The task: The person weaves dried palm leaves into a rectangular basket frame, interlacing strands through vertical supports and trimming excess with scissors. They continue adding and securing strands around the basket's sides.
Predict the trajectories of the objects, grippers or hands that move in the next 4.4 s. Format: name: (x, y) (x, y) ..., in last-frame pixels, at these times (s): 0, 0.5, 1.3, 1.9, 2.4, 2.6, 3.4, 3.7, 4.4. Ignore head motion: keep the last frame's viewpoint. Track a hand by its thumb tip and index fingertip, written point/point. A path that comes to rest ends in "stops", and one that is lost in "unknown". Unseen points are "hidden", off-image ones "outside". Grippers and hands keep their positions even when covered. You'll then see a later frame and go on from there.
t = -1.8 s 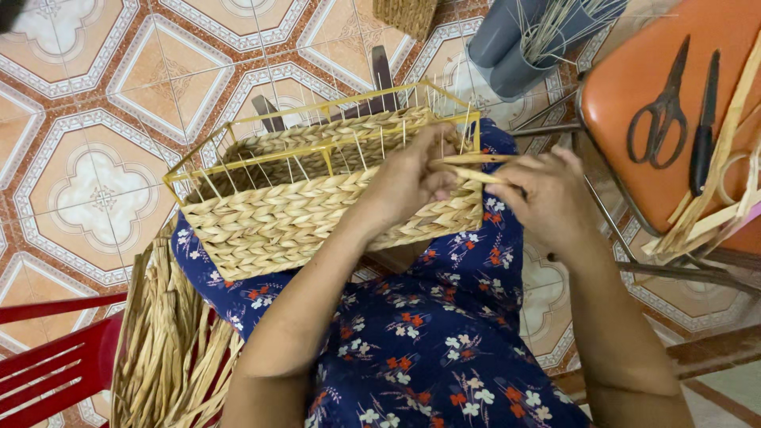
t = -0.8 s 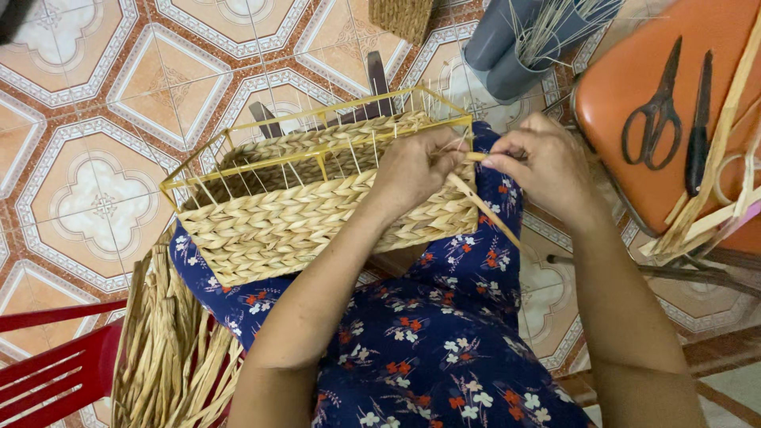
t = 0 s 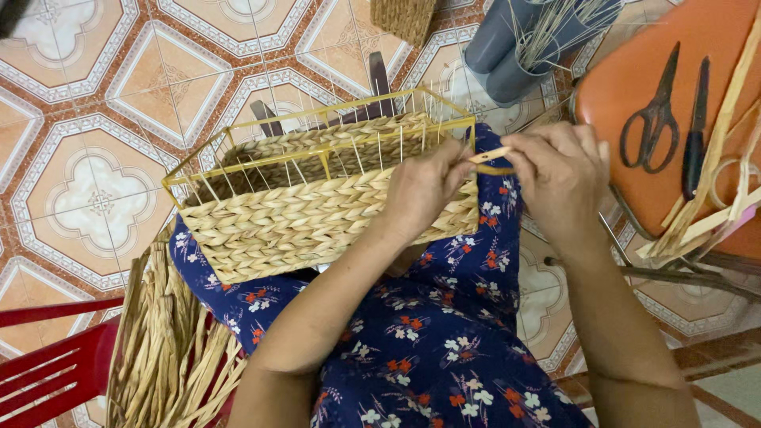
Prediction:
woven rectangular basket with yellow wire frame: (326, 193) (328, 196) (330, 193) (330, 198) (304, 213) (281, 253) (375, 225) (343, 278) (351, 266)
left hand: (473, 165)/(464, 156) (464, 162)/(454, 154) (452, 161)/(458, 151) (466, 160)/(469, 143) (462, 140)/(457, 126) (447, 171)/(421, 160) (281, 313)/(264, 289) (269, 315)/(260, 304) (274, 298)/(269, 288)
right hand: (510, 152)/(511, 142) (487, 148)/(492, 131) (498, 160)/(491, 145) (510, 142)/(505, 130) (501, 160)/(496, 149) (511, 159)/(509, 133) (480, 260)/(500, 214) (446, 290)/(438, 284) (300, 306)/(286, 305)

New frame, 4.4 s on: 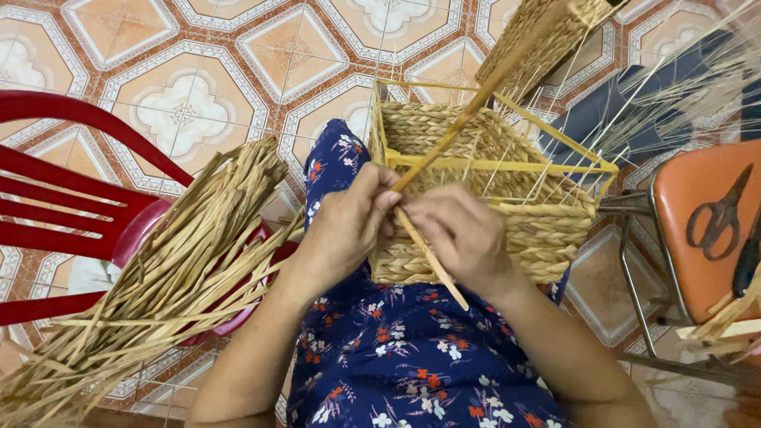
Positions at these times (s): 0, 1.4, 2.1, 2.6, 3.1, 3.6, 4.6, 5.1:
woven rectangular basket with yellow wire frame: (482, 190) (477, 171) (477, 179) (481, 181) (471, 175) (459, 179) stops
left hand: (395, 196)/(393, 187) (413, 175)/(417, 178) (432, 186)/(427, 173) (444, 179)/(433, 184) (257, 181)/(259, 171) (209, 219)/(199, 218) (271, 229)/(263, 225) (233, 141)/(240, 129)
right hand: (418, 209)/(413, 200) (455, 268)/(444, 237) (444, 214)/(442, 201) (474, 202)/(500, 204) (514, 206)/(520, 193) (515, 206)/(516, 198) (505, 204)/(508, 200) (523, 200)/(525, 191)

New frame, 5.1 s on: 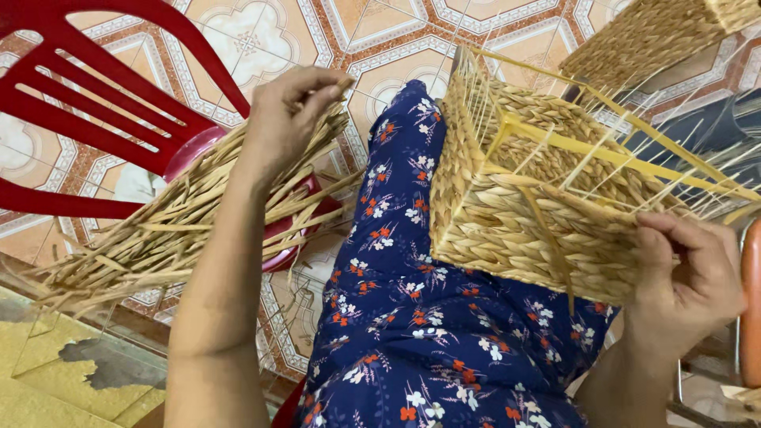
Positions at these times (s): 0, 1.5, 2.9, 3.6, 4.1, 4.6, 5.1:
woven rectangular basket with yellow wire frame: (565, 184) (607, 195) (602, 200) (603, 195) (603, 198) (596, 201) (606, 198)
long dried palm leaf strand: (323, 109) (712, 281) (710, 318) (606, 287) (597, 246) (743, 289) (728, 321)
left hand: (338, 90)/(347, 79) (524, 213)/(539, 204) (546, 207)/(545, 202) (554, 195)/(567, 167) (571, 216)/(574, 201) (581, 230)/(580, 218) (579, 251)/(600, 221)
right hand: (641, 227)/(646, 218) (571, 209)/(580, 196) (587, 211)/(595, 199) (619, 234)/(635, 230) (589, 265)/(602, 230) (606, 228)/(629, 186) (597, 262)/(624, 246)

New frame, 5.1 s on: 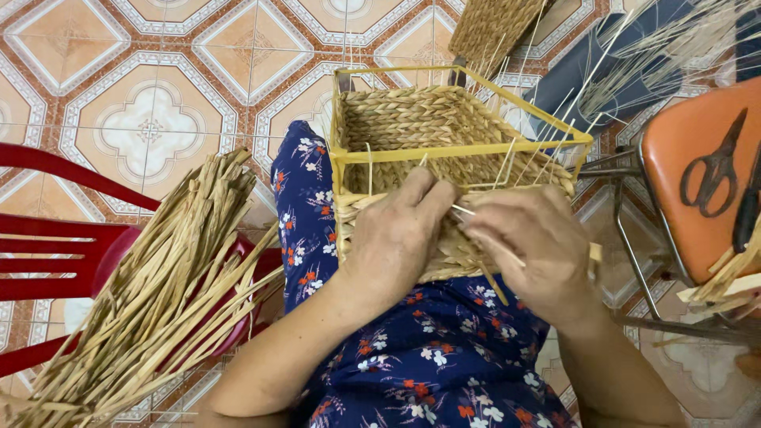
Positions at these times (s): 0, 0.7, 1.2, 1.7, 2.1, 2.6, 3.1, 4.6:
woven rectangular basket with yellow wire frame: (447, 176) (444, 173) (446, 172) (442, 161) (441, 154) (438, 161) stops
long dried palm leaf strand: (577, 247) (521, 190) (522, 198) (517, 215) (513, 228) (510, 229) (508, 229) (514, 227)
left hand: (449, 230)/(448, 200) (444, 208)/(441, 171) (444, 228)/(454, 216) (438, 243)/(453, 222) (440, 240)/(449, 223) (435, 240)/(441, 225) (436, 230)/(435, 220) (455, 232)/(469, 196)
right hand: (466, 234)/(475, 214) (476, 233)/(485, 218) (521, 247)/(519, 243) (488, 223)/(471, 215) (503, 187)/(487, 173) (466, 182)/(434, 189) (459, 164)/(459, 168) (455, 157)/(449, 164)

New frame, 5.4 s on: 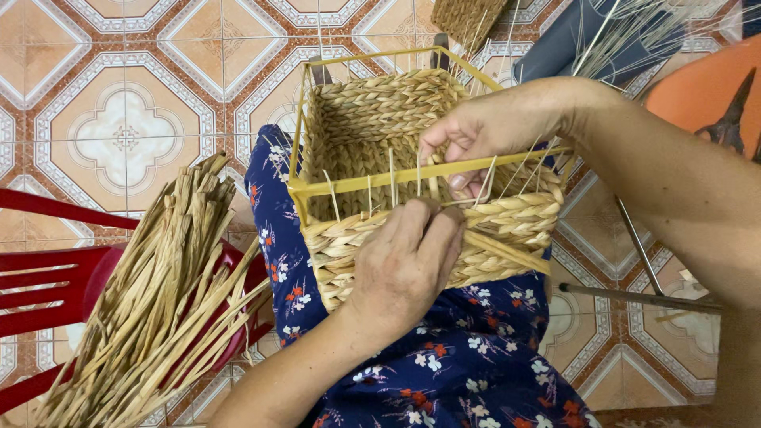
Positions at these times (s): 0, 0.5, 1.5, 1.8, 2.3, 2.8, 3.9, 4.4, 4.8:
long dried palm leaf strand: (507, 251) (508, 247) (502, 246) (502, 246) (502, 246) (495, 248) (541, 240) (503, 204) (518, 194)
left hand: (461, 230)/(456, 218) (468, 224)/(448, 223) (458, 272)/(447, 265) (468, 311)/(459, 296) (406, 241)/(419, 209) (442, 248)/(458, 216) (440, 223)/(451, 205) (460, 216)/(464, 198) (468, 202)/(473, 189)
right hand: (451, 190)/(436, 187) (454, 202)/(442, 196) (482, 61)/(470, 43) (475, 272)/(450, 236) (561, 215)/(561, 189) (483, 235)/(488, 227) (474, 186)/(481, 147) (504, 238)/(524, 199) (522, 208)/(536, 189)

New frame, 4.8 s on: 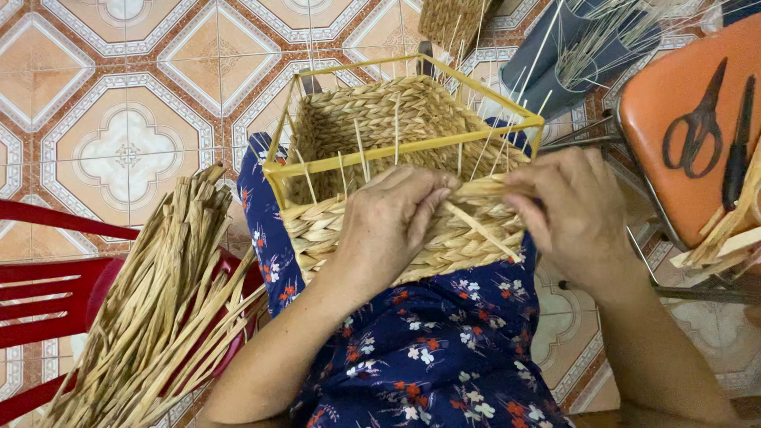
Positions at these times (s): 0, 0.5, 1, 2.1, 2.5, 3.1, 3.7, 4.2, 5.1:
woven rectangular basket with yellow wire frame: (401, 180) (400, 180) (399, 181) (442, 164) (442, 167) (440, 161) (399, 174) (380, 170) (420, 173)
long dried palm leaf strand: (493, 185) (487, 201) (502, 211) hidden hidden hidden hidden hidden hidden
dried palm leaf strand: hidden hidden hidden (229, 301) (232, 303) (76, 265) (49, 245) hidden hidden
left hand: (446, 195)/(450, 182) (461, 195)/(448, 192) (473, 202)/(469, 184) (224, 319)/(216, 316) (236, 318)/(227, 321) (55, 294)/(76, 294) outside/(9, 323) (129, 317)/(132, 316) (269, 285)/(281, 278)
right hand: (502, 202)/(513, 183) (484, 202)/(478, 168) (505, 189)/(516, 169) (576, 178)/(566, 171) (577, 173)/(565, 166) (588, 170)/(574, 163) (431, 253)/(419, 244) (435, 238)/(432, 233) (432, 262)/(417, 223)

